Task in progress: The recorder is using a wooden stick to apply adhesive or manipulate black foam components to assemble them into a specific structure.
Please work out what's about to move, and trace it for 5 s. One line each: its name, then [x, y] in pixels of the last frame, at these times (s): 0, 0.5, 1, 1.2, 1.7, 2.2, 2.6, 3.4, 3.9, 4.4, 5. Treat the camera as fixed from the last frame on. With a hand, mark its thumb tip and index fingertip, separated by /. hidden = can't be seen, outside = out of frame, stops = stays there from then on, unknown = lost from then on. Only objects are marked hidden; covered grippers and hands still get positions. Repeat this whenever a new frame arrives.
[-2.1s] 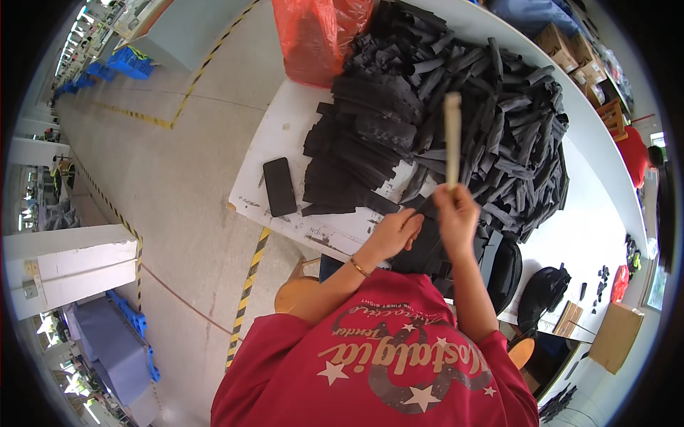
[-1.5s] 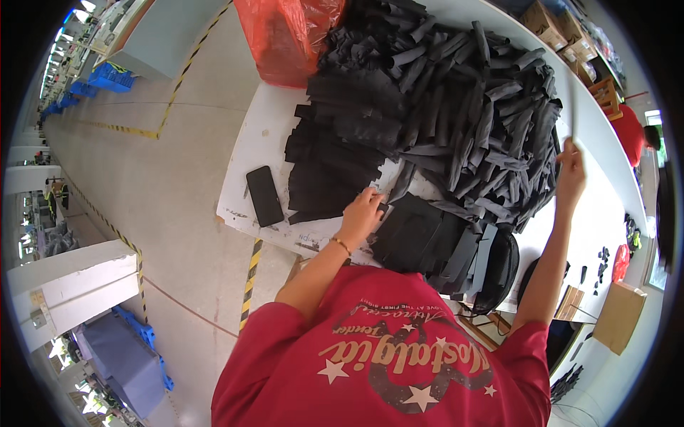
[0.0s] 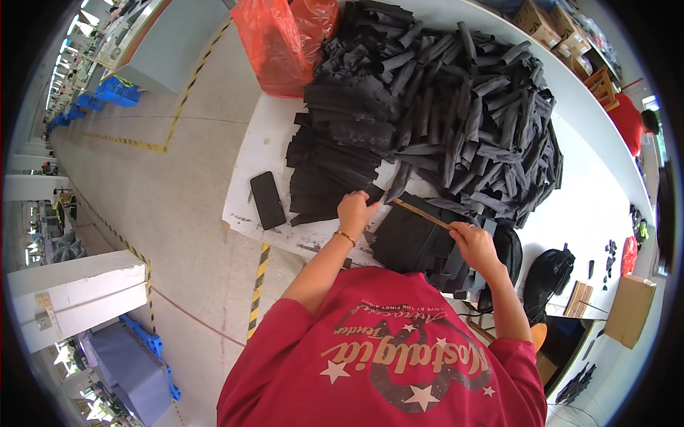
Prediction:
wooden stick: [424, 216] [423, 217] [411, 226] [379, 220] [365, 218] [392, 246] [402, 276] [441, 153] [493, 133] [386, 204] [370, 200]
black fabric strip: [371, 194] [372, 212] [402, 224] [378, 220] [360, 220] [348, 208] [355, 238] [414, 219] [528, 110] hidden hidden
black fabric strip: hidden hidden hidden hidden hidden hidden hidden hidden hidden [329, 192] [362, 201]
left hand: [375, 204]/[367, 201] [368, 216]/[365, 212] [390, 230]/[393, 219] [358, 204]/[345, 187] [349, 196]/[359, 195] [301, 192]/[313, 188] [331, 194]/[339, 198] [413, 228]/[411, 232] [332, 187]/[330, 183] [329, 187]/[328, 184] [356, 199]/[347, 187]
right hand: [453, 233]/[453, 227] [456, 232]/[455, 226] [423, 237]/[419, 227] [405, 247]/[396, 234] [386, 246]/[386, 243] [414, 273]/[417, 277] [431, 294]/[439, 294] [426, 200]/[429, 207] [489, 172]/[491, 167] [417, 224]/[417, 215] [385, 221]/[382, 212]

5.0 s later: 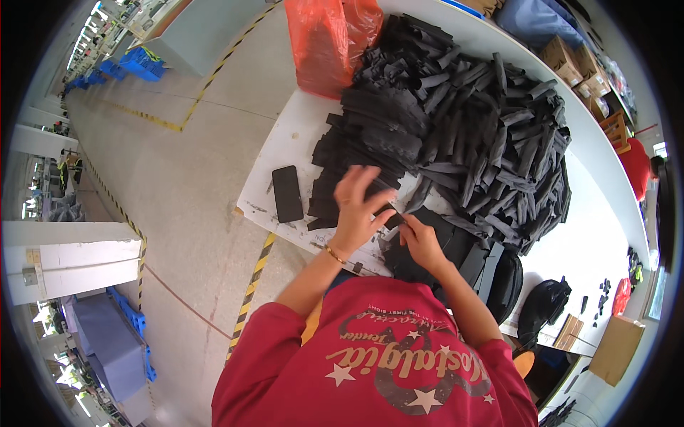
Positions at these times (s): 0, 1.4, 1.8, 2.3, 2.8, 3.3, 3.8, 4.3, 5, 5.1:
wooden stick: [391, 208] [404, 294] [432, 186] [604, 176] [412, 213] [396, 214] [374, 210] [393, 294] [399, 300] [405, 290]
black fabric strip: [385, 207] [353, 221] [389, 237] [539, 175] hidden hidden hidden hidden hidden hidden
black fabric strip: hidden hidden hidden hidden [348, 191] [396, 216] [374, 214] [371, 257] [377, 200] [373, 200]
left hand: [381, 205]/[375, 191] [320, 186]/[329, 188] [363, 192]/[368, 187] [401, 232]/[398, 238] [352, 191]/[351, 189] [383, 208]/[383, 204] [365, 190]/[371, 192] [307, 177]/[319, 178] [359, 158]/[365, 159] [352, 158]/[356, 161]
right hand: [403, 230]/[401, 221] [430, 313]/[438, 310] [411, 229]/[413, 228] [567, 175]/[559, 176] [442, 234]/[440, 226] [411, 228]/[408, 220] [393, 237]/[392, 237] [421, 302]/[427, 303] [430, 304]/[434, 307] [428, 308]/[433, 306]

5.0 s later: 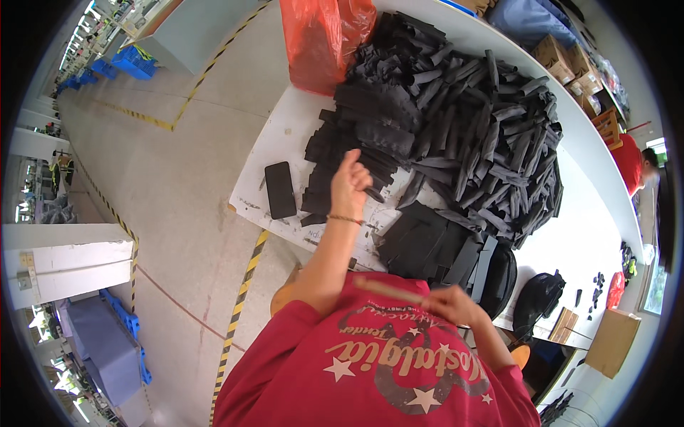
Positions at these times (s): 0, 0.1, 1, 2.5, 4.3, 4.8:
wooden stick: [395, 292] [402, 283] [574, 177] [403, 225] [389, 246] [411, 198]
black fabric strip: [373, 193] [369, 193] [497, 189] hidden hidden hidden
black fabric strip: hidden hidden hidden [334, 215] [361, 211] [395, 214]
left hand: [355, 151]/[360, 152] [348, 151]/[352, 155] [413, 233]/[405, 244] [336, 211]/[333, 206] [353, 180]/[359, 184] [364, 175]/[374, 180]
right hand: [427, 297]/[430, 300] [425, 300]/[429, 298] [535, 187]/[530, 190] [432, 246]/[434, 242] [410, 277]/[414, 281] [408, 237]/[416, 227]

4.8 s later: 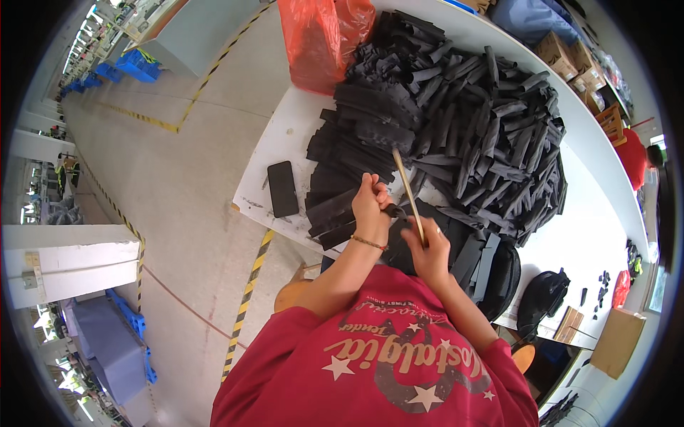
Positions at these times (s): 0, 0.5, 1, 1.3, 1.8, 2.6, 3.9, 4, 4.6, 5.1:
wooden stick: [409, 195] [482, 153] [608, 162] [459, 160] [398, 213] [370, 228] [373, 197] [377, 210] [406, 277] [397, 171]
black fabric strip: [394, 211] [435, 209] [565, 141] hidden hidden hidden hidden hidden hidden hidden
black fabric strip: hidden [333, 205] [340, 205] [344, 205] [363, 206] [324, 190] [358, 183] [365, 191] [336, 192] [388, 223]
left hand: [363, 174]/[374, 178] [434, 225]/[432, 229] [372, 211]/[369, 214] [344, 197]/[341, 196] [364, 203]/[363, 199] [330, 177]/[333, 184] [371, 173]/[377, 179] [366, 169]/[372, 175] [306, 156]/[317, 162] [385, 186]/[391, 184]
right hand: [407, 235]/[415, 224] [452, 196]/[453, 198] [586, 156]/[579, 156] [483, 196]/[478, 192] [421, 225]/[419, 217] [393, 253]/[397, 254] [384, 227]/[387, 228] [386, 233]/[390, 235] [429, 299]/[434, 296] [407, 212]/[407, 216]

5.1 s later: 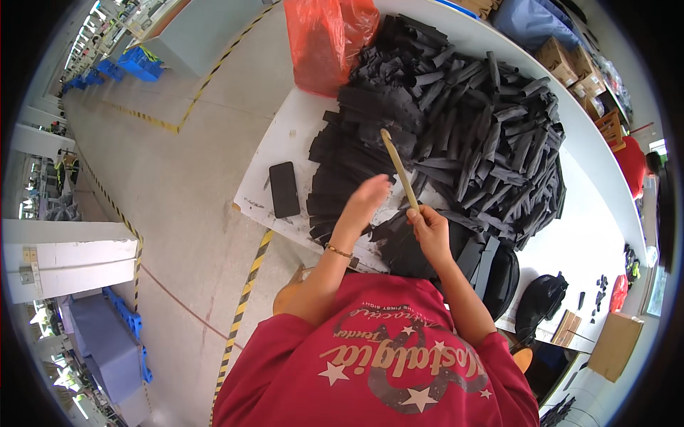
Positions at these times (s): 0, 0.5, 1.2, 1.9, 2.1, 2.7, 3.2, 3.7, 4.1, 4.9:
wooden stick: [401, 173] [599, 174] [425, 214] [378, 219] [368, 222] [384, 241] [414, 238] [430, 155] [427, 161] [601, 185]
black fabric strip: [391, 224] [538, 177] hidden hidden hidden hidden hidden hidden hidden hidden
black fabric strip: hidden [347, 232] [344, 234] [379, 218] [368, 222] [362, 218] [365, 203] [393, 202] [413, 201] [555, 170]
left hand: [388, 188]/[394, 186] [409, 246]/[404, 251] [360, 234]/[356, 230] [396, 226]/[395, 214] [361, 203]/[364, 193] [353, 182]/[360, 191] [348, 177]/[360, 186] [368, 204]/[370, 211] [398, 205]/[388, 195] [391, 235]/[388, 234]
right hand: [410, 214]/[410, 218] [567, 179]/[558, 188] [446, 230]/[445, 223] [408, 242]/[403, 233] [393, 246]/[388, 240] [405, 267]/[407, 267] [438, 270]/[442, 273] [432, 184]/[438, 183] [426, 196]/[428, 197] [579, 179]/[584, 181]

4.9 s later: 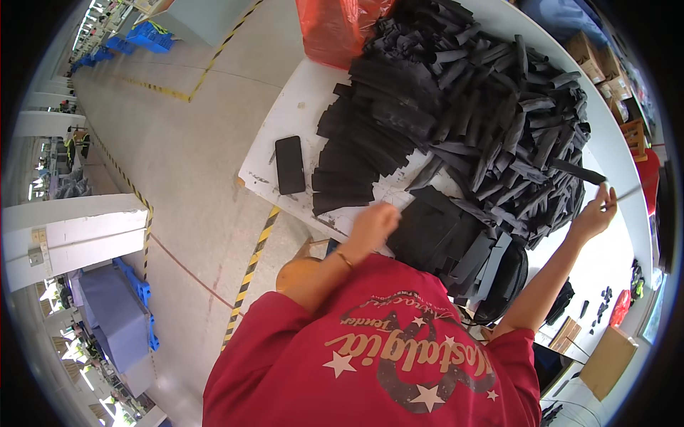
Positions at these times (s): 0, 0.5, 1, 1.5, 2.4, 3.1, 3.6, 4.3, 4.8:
wooden stick: [622, 196] [450, 178] [428, 194] [413, 217] [378, 200] [396, 239] [421, 197] [426, 180] [572, 170]
black fabric strip: hidden [360, 223] [361, 224] [362, 216] [380, 204] [370, 205] [402, 211] [439, 218] [489, 218]
black fabric strip: hidden [330, 226] [328, 229] [340, 232] [326, 243] stops
left hand: [397, 221]/[394, 219] [360, 216]/[358, 212] [369, 222]/[366, 212] [360, 213]/[362, 210] [363, 183]/[372, 180] [352, 164]/[360, 171] [379, 166]/[387, 173] [438, 222]/[440, 219] [459, 250]/[446, 264]
right hand: [600, 186]/[605, 188] [458, 218]/[461, 213] [442, 231]/[445, 225] [442, 242]/[441, 235] [395, 227]/[399, 225] [417, 267]/[422, 270] [412, 229]/[419, 220] [443, 211]/[443, 208] [548, 177]/[543, 178]

